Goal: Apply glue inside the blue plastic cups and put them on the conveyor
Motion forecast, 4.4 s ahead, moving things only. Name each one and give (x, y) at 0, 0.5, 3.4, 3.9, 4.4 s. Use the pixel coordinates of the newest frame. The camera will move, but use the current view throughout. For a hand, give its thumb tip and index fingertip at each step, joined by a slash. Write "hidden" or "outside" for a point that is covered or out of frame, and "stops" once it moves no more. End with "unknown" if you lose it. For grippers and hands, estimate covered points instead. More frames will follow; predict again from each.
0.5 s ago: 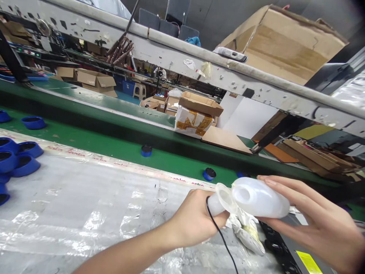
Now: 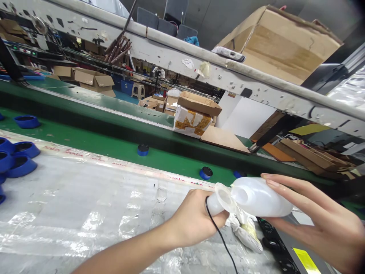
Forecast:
translucent glue syringe with black cable: (219, 200) (216, 198) (204, 206) (234, 240) (233, 235)
green syringe cap with air hose: hidden hidden hidden (262, 235) (248, 231)
left hand: (230, 217)/(220, 217) (226, 214)/(213, 214) (223, 215)/(201, 219) (236, 261)/(231, 253) (225, 255)/(223, 251)

